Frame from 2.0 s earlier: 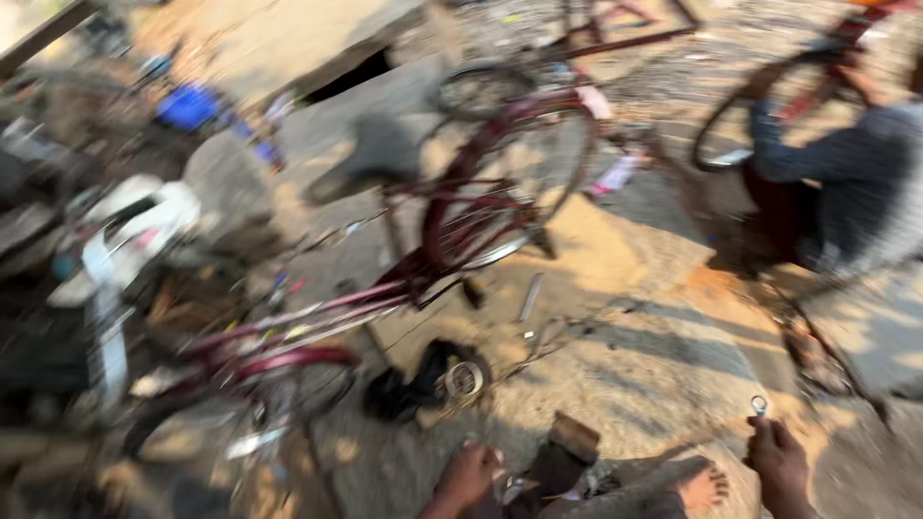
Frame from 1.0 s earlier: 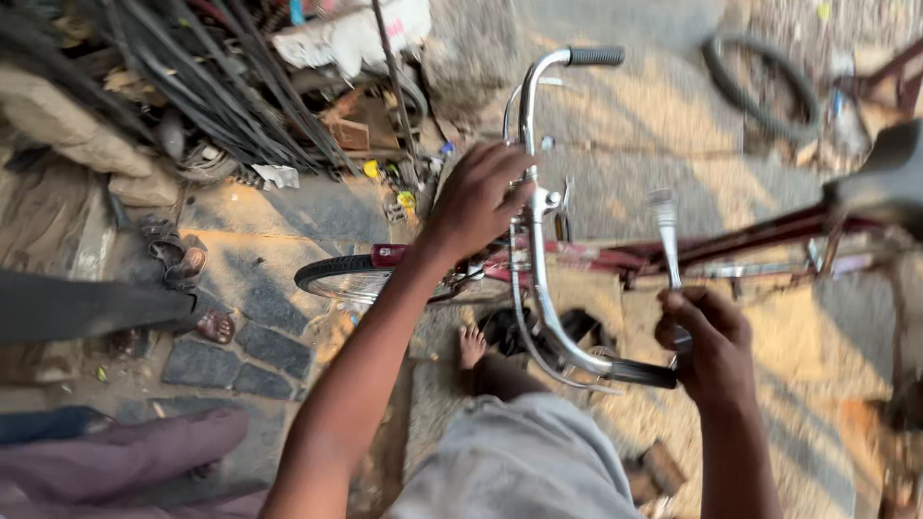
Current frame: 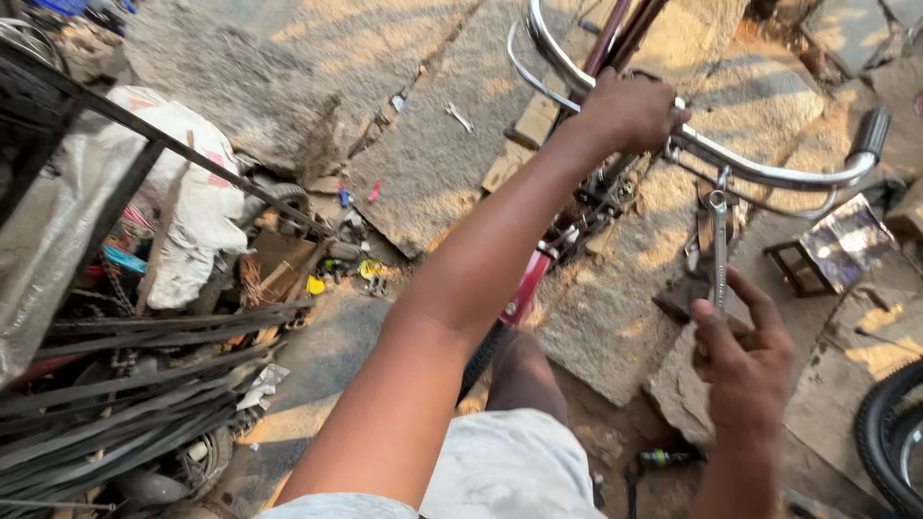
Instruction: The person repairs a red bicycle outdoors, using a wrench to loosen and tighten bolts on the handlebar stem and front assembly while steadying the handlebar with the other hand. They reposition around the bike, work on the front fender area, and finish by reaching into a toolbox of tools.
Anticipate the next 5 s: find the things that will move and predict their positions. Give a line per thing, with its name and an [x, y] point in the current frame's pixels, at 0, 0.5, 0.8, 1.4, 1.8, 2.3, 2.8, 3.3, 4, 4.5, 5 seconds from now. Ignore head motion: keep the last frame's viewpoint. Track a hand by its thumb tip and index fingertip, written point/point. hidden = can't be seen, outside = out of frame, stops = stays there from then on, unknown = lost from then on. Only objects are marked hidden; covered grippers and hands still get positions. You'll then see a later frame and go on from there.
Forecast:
silver ring wrench: [720, 267] [694, 154] [557, 350] [615, 305] [734, 159] [757, 160] [775, 146] [794, 132] [578, 306] [601, 326] [695, 233]
chrome handlebar with stem and black grips: [671, 130] [649, 138] [657, 157] [661, 164] [665, 155] [662, 157] [663, 168] [656, 165] stops
left hand: [693, 115]/[656, 134] [661, 90]/[678, 88] [669, 119]/[670, 112] [676, 136]/[683, 137] [677, 107]/[665, 118] [689, 119]/[684, 122] [687, 135]/[683, 138] [673, 130]/[665, 135] [572, 253]/[563, 249] [572, 241]/[559, 257] [560, 231]/[559, 245]
right hand: [704, 309]/[729, 278] [717, 205]/[712, 189] [590, 348]/[586, 341] [636, 327]/[626, 334] [768, 189]/[747, 168] [804, 165]/[793, 168] [809, 124]/[819, 122] [812, 128]/[809, 116] [577, 314]/[579, 313] [600, 335]/[605, 332] [672, 233]/[650, 248]

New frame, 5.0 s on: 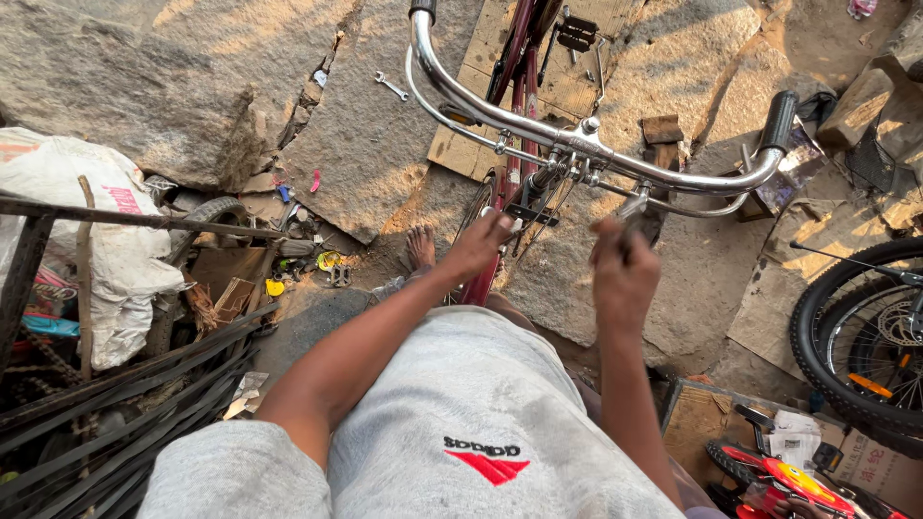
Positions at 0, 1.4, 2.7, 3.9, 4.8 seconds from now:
silver ring wrench: [627, 219] [605, 243] [626, 257] [828, 146] [817, 159]
chrome handlebar with stem and black grips: [583, 144] [582, 142] [581, 144] [575, 157] [580, 173]
left hand: [505, 216]/[507, 228] [401, 88]/[478, 116] [398, 103]/[483, 108] outside [451, 7]/[455, 19]
right hand: [606, 224]/[589, 236] [605, 248]/[604, 235] [635, 266]/[613, 255] [802, 153]/[803, 155] [767, 155]/[759, 170]

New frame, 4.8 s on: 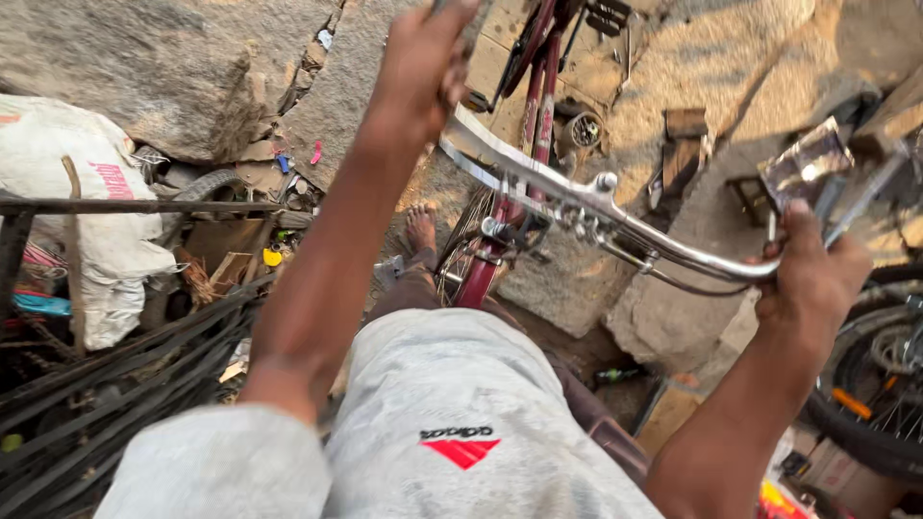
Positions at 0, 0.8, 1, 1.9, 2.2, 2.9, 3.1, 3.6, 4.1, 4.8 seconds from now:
silver ring wrench: [851, 213] [869, 280] [500, 123] [163, 390] [187, 384] [387, 455] [383, 457] [383, 443] [379, 426] [369, 422]
chrome handlebar with stem and black grips: [594, 202] [564, 185] [564, 185] [646, 176] [645, 164] [664, 176] [662, 158] [688, 169] [676, 175] [694, 183]
left hand: [472, 6]/[475, 16] [590, 137]/[549, 72] [547, 137]/[576, 113] [108, 367]/[138, 366] [122, 337]/[158, 329] [374, 410]/[386, 414] [364, 415]/[373, 414] [366, 395]/[380, 400] [368, 381]/[380, 389] [360, 376]/[373, 386]
right hand: [798, 201]/[786, 213] [787, 250]/[779, 256] [581, 263]/[578, 237] [627, 218]/[652, 174] [635, 185]/[652, 187] [687, 199]/[687, 193] [663, 157]/[658, 167] [716, 188]/[704, 165] [699, 209]/[688, 182] [734, 197]/[703, 162]

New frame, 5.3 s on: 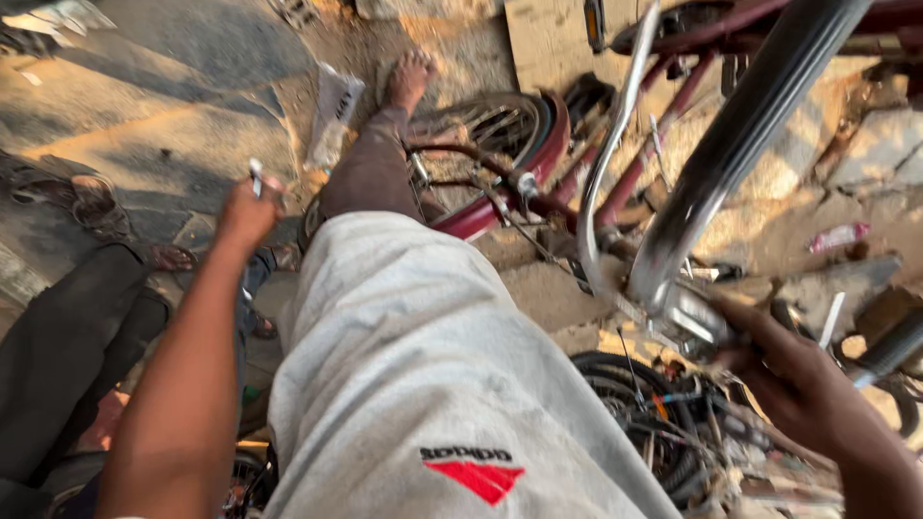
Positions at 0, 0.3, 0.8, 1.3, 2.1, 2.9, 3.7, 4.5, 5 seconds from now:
silver ring wrench: [251, 223] [239, 224] [231, 236] [240, 217] [268, 190] [251, 163] [536, 251] [546, 244] [568, 210]
chrome handlebar with stem and black grips: [699, 314] [753, 314] [750, 308] [754, 310] [717, 344] [739, 332] [733, 337] [726, 332] [726, 325]
left hand: [275, 181]/[277, 193] [259, 173]/[266, 186] [246, 180]/[255, 193] [254, 163]/[268, 175] [289, 158]/[294, 173] [277, 143]/[285, 157] [545, 270]/[562, 249] [571, 272]/[560, 247] [596, 224]/[549, 236]
right hand: [723, 360]/[712, 306] [745, 335]/[737, 320] [744, 334]/[736, 313] [751, 339]/[741, 317] [697, 379]/[722, 309] [703, 368]/[746, 310] [685, 356]/[750, 304] [662, 345]/[739, 315] [654, 343]/[741, 299]

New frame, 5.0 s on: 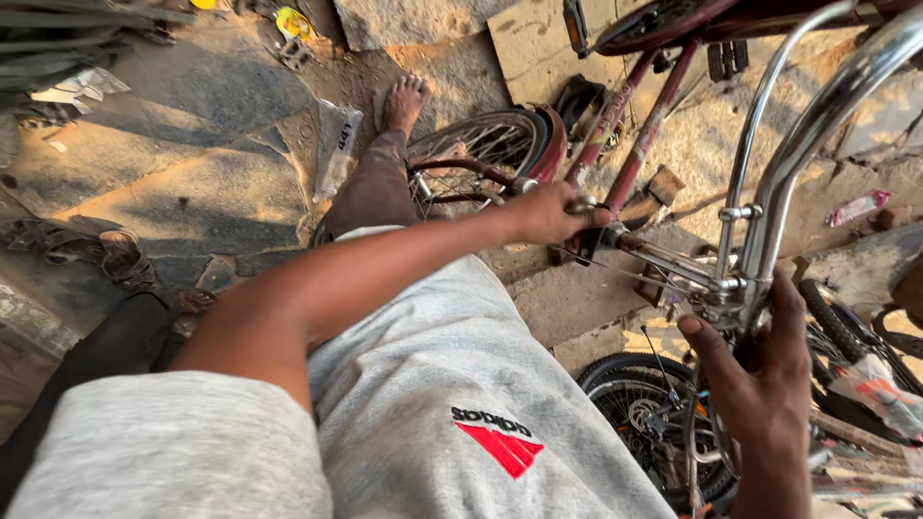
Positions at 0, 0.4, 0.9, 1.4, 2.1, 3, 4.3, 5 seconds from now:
silver ring wrench: [577, 206] [662, 95] outside [652, 90] [745, 267] [548, 300] [591, 113] [648, 126]
chrome handlebar with stem and black grips: [753, 300] [886, 269] [890, 257] outside outside outside [671, 439] [716, 436]
left hand: [606, 217]/[561, 235] [707, 82]/[663, 142] outside/[485, 22] [713, 138]/[663, 134] [762, 343]/[676, 287] [570, 367]/[528, 274] [659, 222]/[655, 160] [672, 164]/[640, 156]
right hand: [681, 326]/[765, 273] [805, 314]/[903, 225] [903, 357]/outside outside outside [685, 518]/[820, 474] [620, 438]/[686, 421] [650, 444]/[732, 418]

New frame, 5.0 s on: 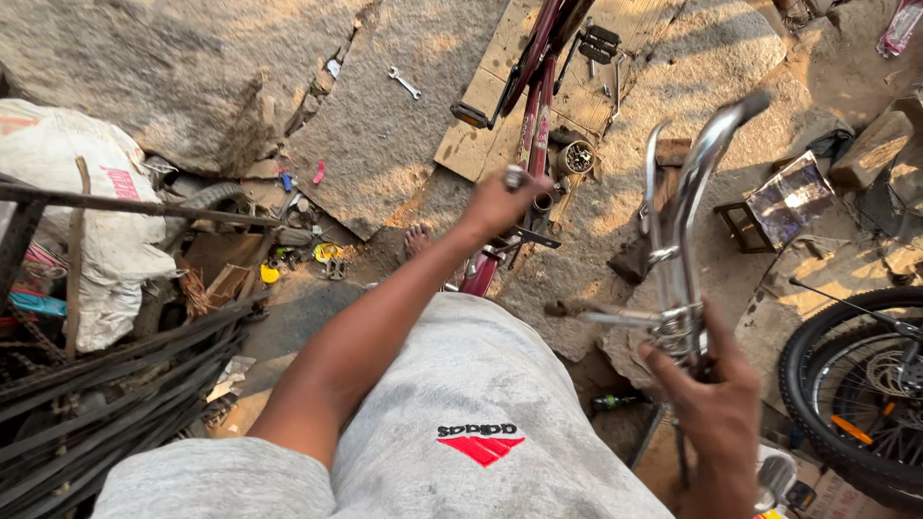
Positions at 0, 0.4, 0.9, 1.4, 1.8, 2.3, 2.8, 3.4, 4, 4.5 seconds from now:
silver ring wrench: [511, 183] [485, 218] [564, 177] [547, 197] [527, 199] [530, 193] [523, 186] [436, 163] [381, 136] [441, 33]
chrome handlebar with stem and black grips: [692, 324] [794, 214] [733, 160] [678, 154] [647, 155] [640, 163] [627, 167] [612, 162] [593, 170] [582, 177]
left hand: [539, 189]/[526, 198] [509, 215]/[506, 209] [590, 201]/[597, 193] [567, 222]/[568, 214] [555, 222]/[552, 211] [557, 223]/[558, 190] [552, 209]/[556, 191] [470, 160]/[459, 162] [366, 46]/[390, 81] [472, 6]/[455, 24]
right hand: [643, 361]/[704, 305] [721, 261]/[806, 175] [688, 225]/[728, 108] [647, 210]/[667, 117] [626, 211]/[629, 123] [621, 218]/[629, 126] [608, 222]/[612, 135] [601, 224]/[590, 143] [581, 222]/[567, 153] [560, 215]/[572, 158]

